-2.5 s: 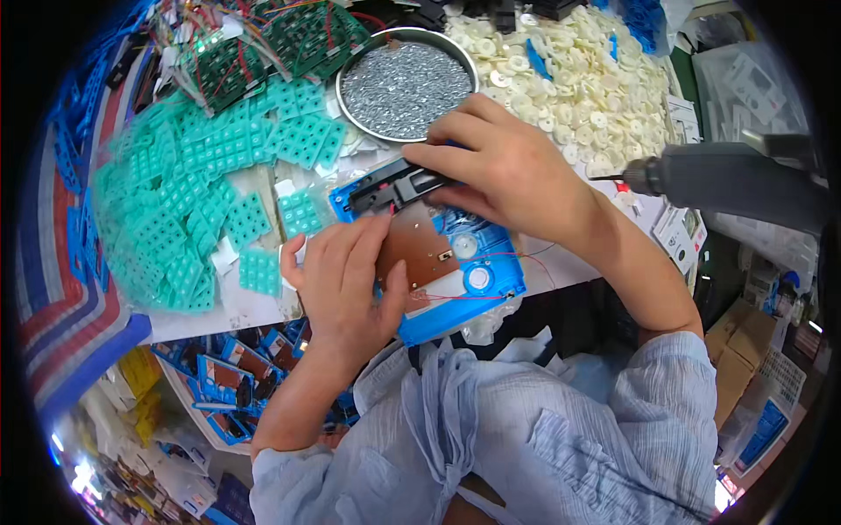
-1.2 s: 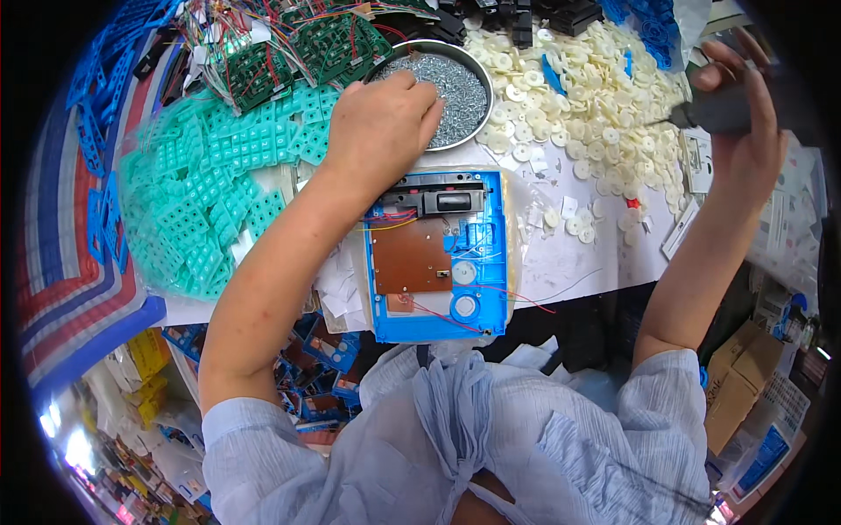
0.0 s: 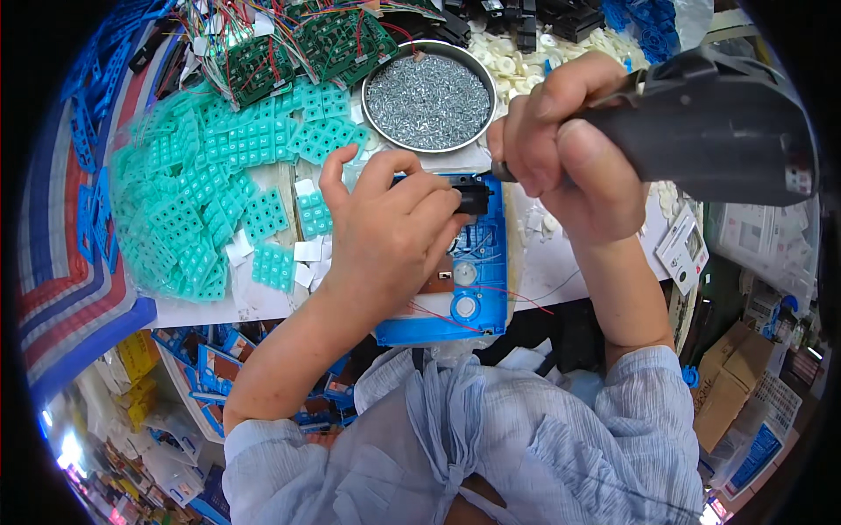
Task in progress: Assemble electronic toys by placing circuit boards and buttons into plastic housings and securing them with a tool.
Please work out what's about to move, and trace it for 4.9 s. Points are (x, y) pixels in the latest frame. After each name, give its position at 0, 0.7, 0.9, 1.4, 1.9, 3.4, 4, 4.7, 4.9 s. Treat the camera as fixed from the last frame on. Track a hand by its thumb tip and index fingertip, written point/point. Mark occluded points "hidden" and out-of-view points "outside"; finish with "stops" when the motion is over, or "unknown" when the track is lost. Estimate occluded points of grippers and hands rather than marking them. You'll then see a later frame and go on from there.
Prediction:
blue toy housing with circuit board: (449, 266) (443, 272) (325, 313) (202, 411) (213, 416) hidden hidden hidden hidden
black plastic roller module: (463, 198) (473, 206) (268, 301) hidden hidden hidden hidden hidden hidden
gray electric screwdriver: (670, 135) (709, 49) (738, 46) (702, 71) (709, 57) (753, 175) stops
left hand: (455, 220)/(454, 205) (444, 239)/(469, 172) (273, 346)/(235, 231) (204, 424)/(209, 423) (214, 361)/(190, 377) (404, 327)/(407, 307) (470, 345)/(471, 311) (440, 306)/(438, 276) (452, 324)/(460, 287)
right hand: (589, 150)/(559, 107) (663, 23)/outside (709, 39)/outside (681, 67)/(668, 48) (674, 49)/(659, 29) (638, 34)/(638, 21) (760, 182)/(758, 156) (480, 261)/(488, 251) (483, 260)/(487, 247)

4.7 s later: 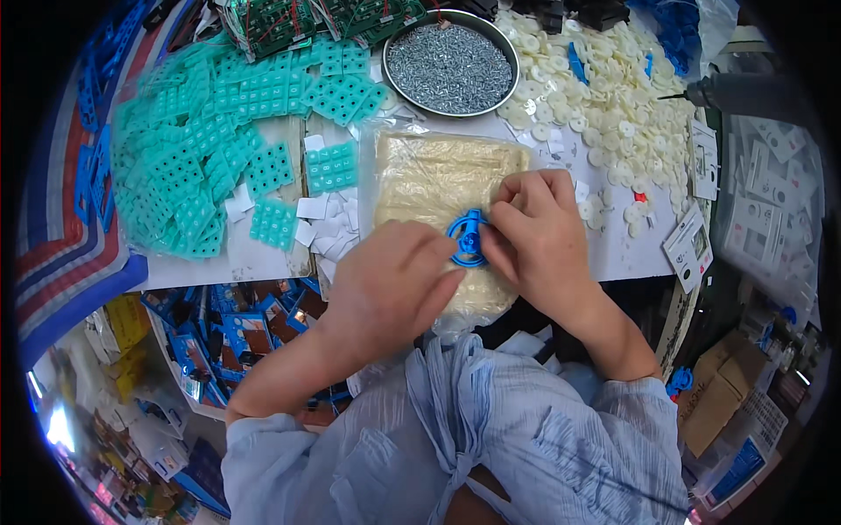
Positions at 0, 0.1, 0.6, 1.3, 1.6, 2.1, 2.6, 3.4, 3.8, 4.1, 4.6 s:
green rubber keypad: hidden hidden hidden hidden (320, 201) (410, 200) (410, 196) (478, 264) (457, 262) hidden hidden
left hand: (447, 276)/(448, 243) (457, 296)/(470, 257) (459, 309)/(471, 262) (162, 164)/(151, 144) (305, 202)/(293, 176) (404, 201)/(396, 169) (394, 192)/(393, 174) (451, 277)/(468, 247) (440, 265)/(438, 238) (188, 176)/(180, 161) (119, 169)/(99, 163)
right hand: (491, 233)/(501, 221) (494, 233)/(499, 218) (495, 251)/(490, 230) (484, 258)/(480, 233) (570, 229)/(575, 205) (627, 126)/(626, 117) (727, 172)/(724, 158) (507, 268)/(505, 250) (501, 279)/(502, 251) (644, 197)/(642, 189) (698, 142)/(711, 135)

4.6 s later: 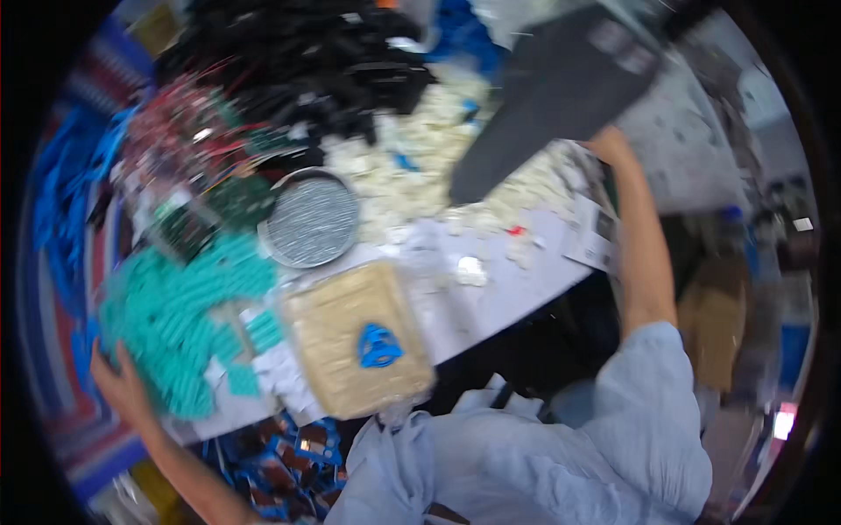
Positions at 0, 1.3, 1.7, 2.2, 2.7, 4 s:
empty blue toy housing: (87, 354) (281, 293) (336, 309) (338, 327) (343, 329) (328, 339)
white printed faceplate: hidden (276, 336) (325, 333) (333, 339) (337, 342) (314, 374)
left hand: (120, 342)/(101, 336) (169, 328)/(216, 283) (292, 355)/(268, 310) (288, 352)/(265, 311) (283, 351)/(253, 308) (268, 384)/(232, 353)
right hand: (584, 140)/(595, 124) (371, 353)/(334, 352) (389, 338)/(368, 278) (387, 331)/(355, 292) (393, 311)/(358, 290) (352, 389)/(328, 340)

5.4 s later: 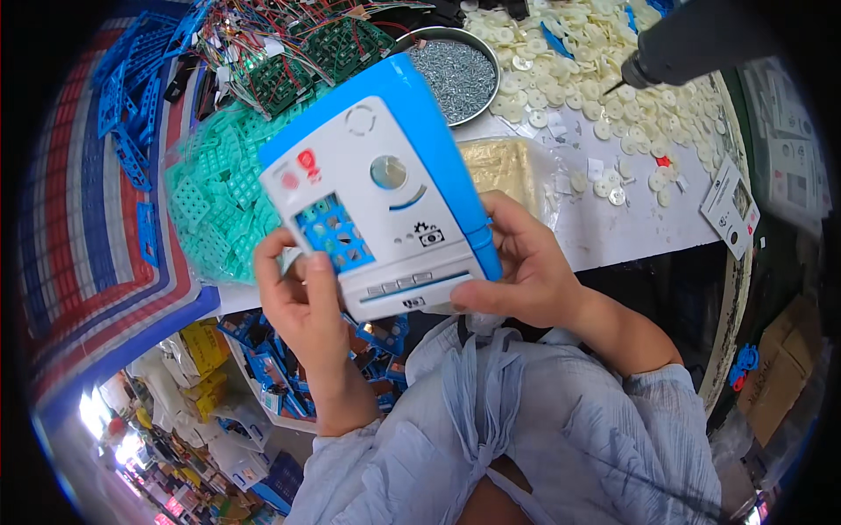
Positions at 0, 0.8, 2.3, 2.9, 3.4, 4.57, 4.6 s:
empty blue toy housing: (388, 184) (375, 210) (386, 209) (385, 215) (397, 235) (397, 173) (399, 172)
white printed faceplate: (371, 214) (343, 255) (358, 252) (386, 264) (397, 271) (388, 196) (393, 198)
left hand: (306, 255)/(294, 228) (299, 266)/(301, 238) (317, 266)/(306, 236) (308, 294)/(306, 230) (313, 265)/(336, 226) (333, 243)/(360, 225) (337, 243)/(363, 226)
right hand: (456, 310)/(434, 218) (438, 347)/(430, 251) (447, 323)/(441, 239) (440, 242)/(456, 219) (469, 236)/(461, 215) (454, 194)/(448, 151) (458, 201)/(453, 157)

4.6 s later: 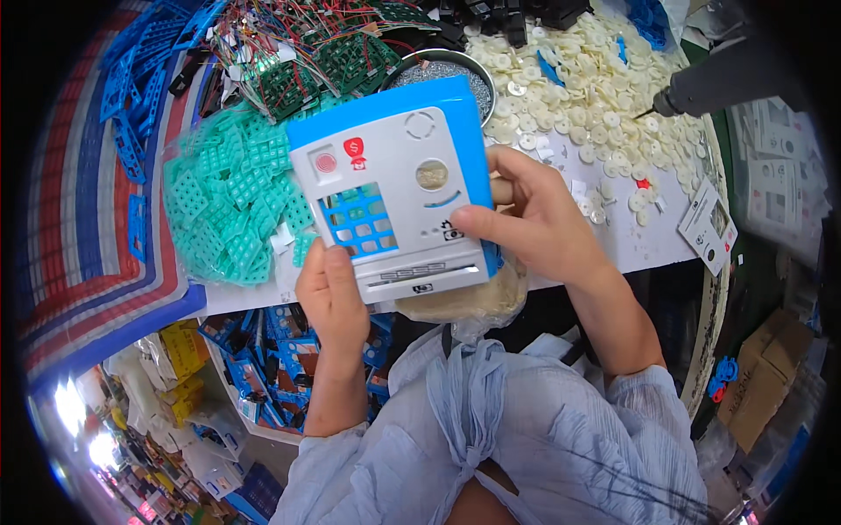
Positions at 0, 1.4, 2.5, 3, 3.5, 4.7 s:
empty blue toy housing: (398, 184) (435, 235) (450, 237) (451, 236) (451, 235) (444, 231)
white printed faceplate: (390, 207) (428, 235) (446, 220) stops
left hand: (334, 247)/(358, 234) (377, 230)/(361, 179) (446, 267)/(455, 240) (448, 265)/(457, 239) (446, 267)/(458, 235) (457, 275)/(464, 258)
right hand: (453, 212)/(448, 172) (497, 245)/(478, 209) (523, 219)/(519, 179) (537, 135)/(542, 135) (570, 133)/(570, 127) (491, 250)/(495, 241)

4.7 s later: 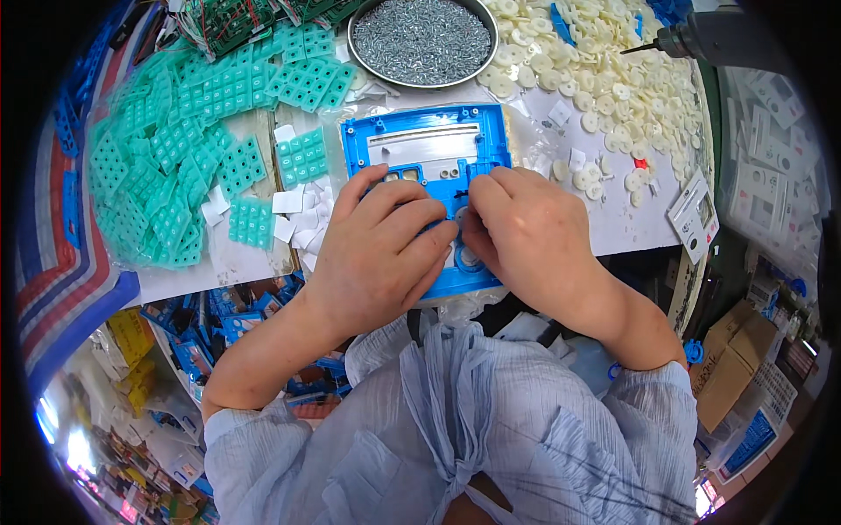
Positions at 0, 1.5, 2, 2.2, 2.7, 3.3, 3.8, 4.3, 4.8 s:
gray electric screwdriver: (729, 39) (737, 97) (747, 132) (727, 241) (707, 335) (682, 246) (647, 305) hidden hidden
white printed faceplate: (426, 177) (429, 196) (429, 196) (429, 196) (429, 196) (428, 172) (434, 167) (429, 192) (429, 192)
left hand: (436, 250)/(447, 230) (436, 63)/(432, 49) (460, 124)/(445, 116) (479, 257)/(480, 246) (486, 281)/(477, 274) (457, 285)/(460, 236) (453, 272)/(463, 237) (284, 146)/(273, 129) (227, 90)/(246, 81)

